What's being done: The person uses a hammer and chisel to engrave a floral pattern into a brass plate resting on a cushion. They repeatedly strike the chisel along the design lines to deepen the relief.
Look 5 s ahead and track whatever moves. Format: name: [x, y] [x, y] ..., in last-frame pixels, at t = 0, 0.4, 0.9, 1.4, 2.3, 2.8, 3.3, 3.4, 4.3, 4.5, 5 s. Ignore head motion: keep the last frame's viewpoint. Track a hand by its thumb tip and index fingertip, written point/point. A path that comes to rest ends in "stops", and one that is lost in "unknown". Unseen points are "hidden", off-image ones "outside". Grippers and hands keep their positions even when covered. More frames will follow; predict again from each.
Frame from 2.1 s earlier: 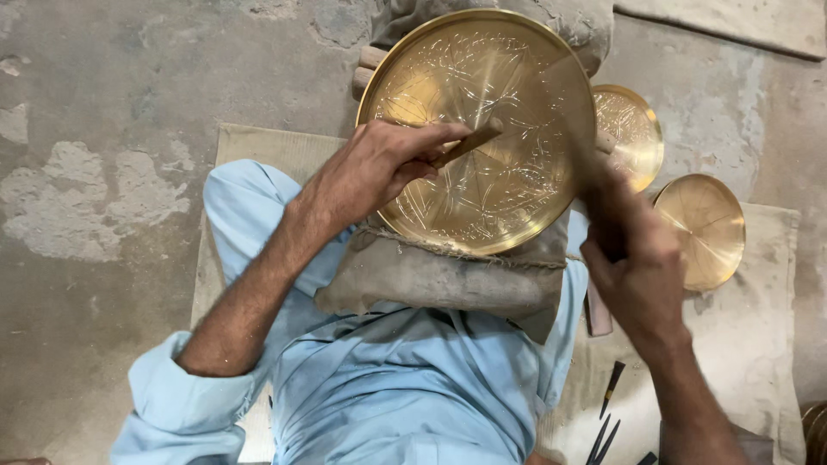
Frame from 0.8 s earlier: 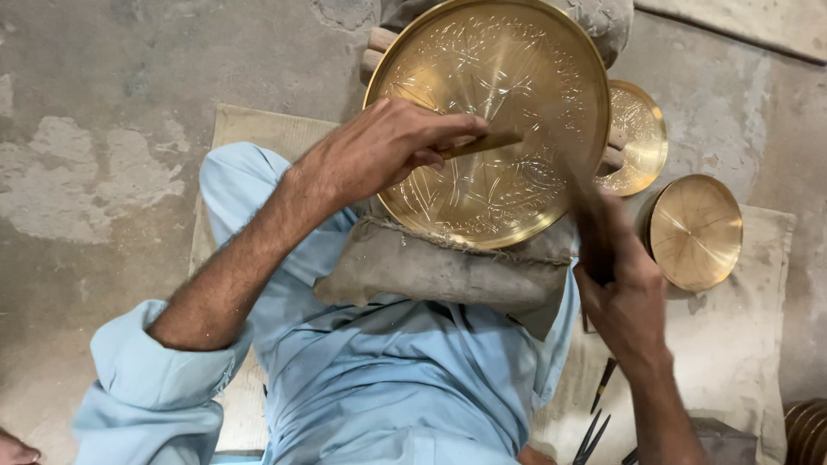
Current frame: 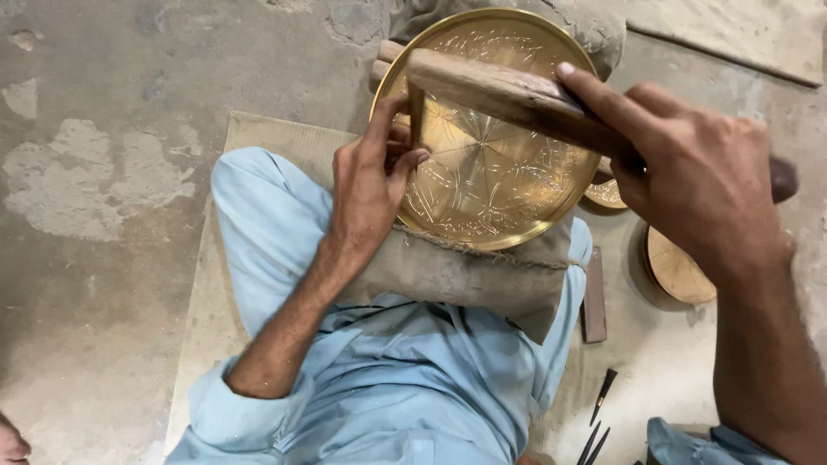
metal engraving chisel: [416, 119] [398, 116] [460, 128] [447, 121] [407, 123] [418, 123] [420, 120] [419, 119] [439, 126] [443, 132] [470, 160]
wooden mallet stick: [569, 116] [574, 59] [559, 141] [624, 111] [568, 80] [576, 103] [591, 127] [580, 121] [616, 118] [582, 122] [589, 185]
left hand: [424, 147]/[414, 98] [419, 148]/[389, 100] [437, 166]/[455, 108] [430, 156]/[443, 102] [423, 157]/[398, 109] [427, 162]/[413, 111] [425, 154]/[416, 100] [428, 155]/[413, 101] [433, 164]/[434, 112] [433, 171]/[440, 115] [443, 183]/[475, 137]
right hand: [610, 152]/[595, 62] [607, 123]/[579, 4] [599, 198]/[592, 129] [626, 177]/[641, 93] [597, 104]/[559, 33] [621, 134]/[591, 53] [632, 171]/[607, 92] [617, 173]/[601, 98] [608, 166]/[629, 83] [613, 180]/[626, 97] [600, 232]/[623, 185]

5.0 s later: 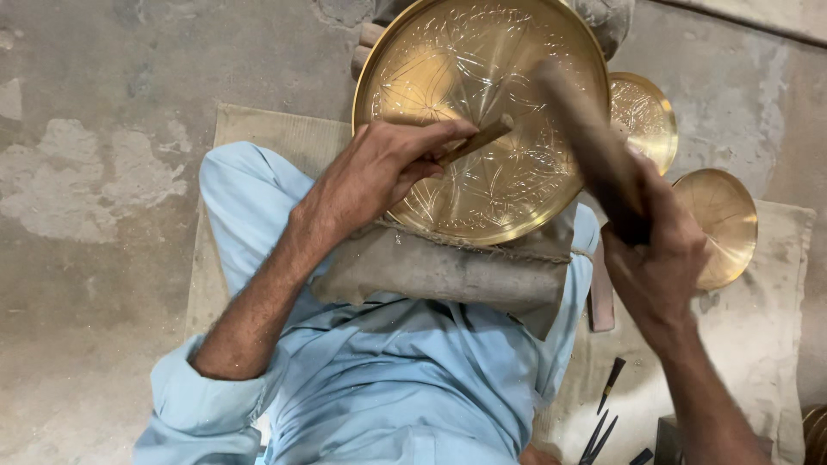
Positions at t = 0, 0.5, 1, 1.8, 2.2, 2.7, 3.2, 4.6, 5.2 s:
metal engraving chisel: [474, 142] [463, 126] [417, 109] [423, 112] [424, 114] [429, 118] [455, 123] [488, 160] [488, 149]
wooden mallet stick: [602, 165] [579, 179] [596, 101] [578, 81] [589, 92] [594, 101] [611, 124] [620, 192] [681, 163]
left hand: [445, 167]/[479, 116] [439, 154]/[461, 106] [430, 149]/[410, 95] [432, 149]/[415, 98] [432, 153]/[416, 102] [435, 156]/[421, 103] [441, 164]/[449, 110] [451, 177]/[494, 139] [451, 171]/[484, 126]
right hand: [613, 215]/[639, 165] [604, 245]/[621, 192] [630, 163]/[640, 76] [643, 117]/[611, 36] [643, 136]/[616, 58] [640, 141]/[617, 57] [631, 171]/[635, 95] [619, 240]/[660, 195] [624, 213]/[657, 183]

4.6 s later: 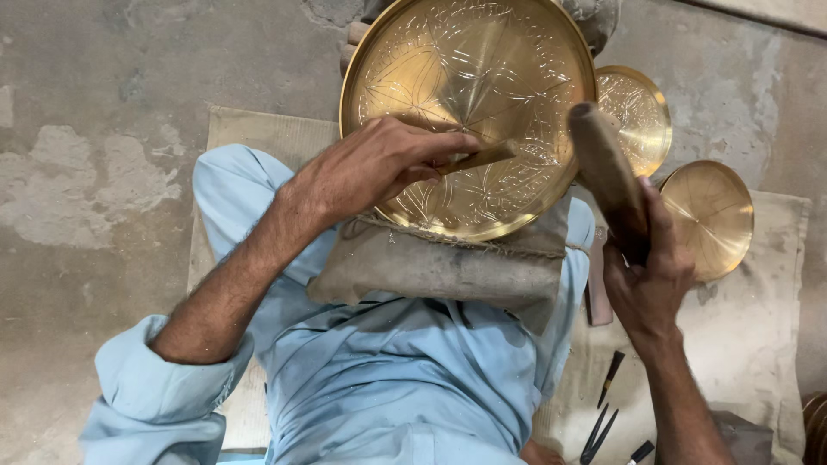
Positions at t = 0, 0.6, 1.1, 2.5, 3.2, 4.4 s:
metal engraving chisel: [477, 159] [476, 148] [441, 128] [430, 127] [391, 138] [413, 135]
wooden mallet stick: [612, 187] [671, 157] [633, 105] [605, 107] [533, 54] [564, 108]
left hand: [441, 176]/[481, 138] [441, 171]/[471, 125] [424, 165]/[437, 119] [421, 166]/[428, 112] [414, 168]/[381, 128] [423, 174]/[408, 120]
right hand: [613, 236]/[651, 189] [616, 209]/[647, 178] [607, 156]/[629, 95] [628, 174]/[616, 100] [589, 100]/outside [623, 145]/[579, 67]

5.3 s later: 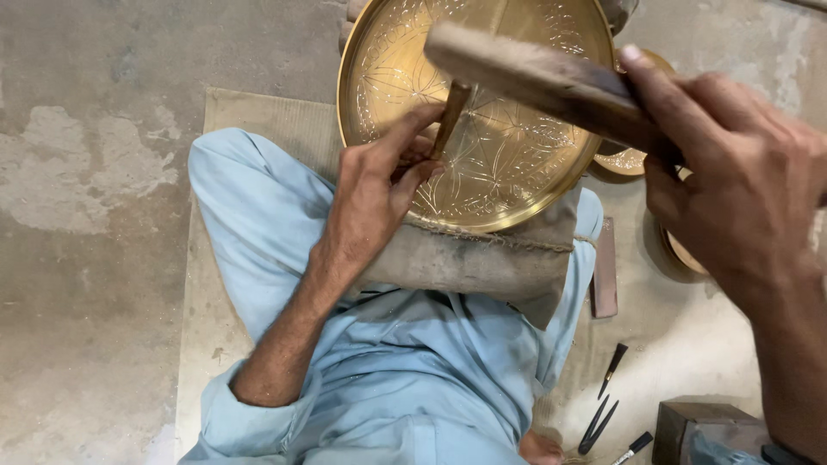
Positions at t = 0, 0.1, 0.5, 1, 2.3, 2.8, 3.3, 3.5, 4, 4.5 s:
metal engraving chisel: [448, 121] [455, 126] [487, 151] [419, 123] [423, 124] [452, 131] [484, 154] [502, 167] [495, 154] [497, 159]
wooden mallet stick: [601, 105] [671, 91] [605, 156] [600, 131] [638, 52] [597, 126] [585, 170] [644, 236] [617, 207] [649, 192]
left hand: [440, 163]/[446, 104] [442, 167]/[452, 107] [450, 179]/[489, 127] [432, 161]/[410, 102] [442, 164]/[417, 107] [446, 166]/[450, 109] [456, 184]/[489, 129] [457, 188]/[500, 146] [459, 179]/[499, 130] [452, 181]/[495, 139]
right hand: [645, 148]/[639, 55] [638, 155]/[667, 57] [636, 208]/[663, 147] [650, 191]/[652, 115] [683, 107]/outside [643, 160]/[636, 78] [631, 226]/[658, 166] [610, 255]/[652, 207] [593, 263]/[645, 209] [607, 237]/[663, 192]

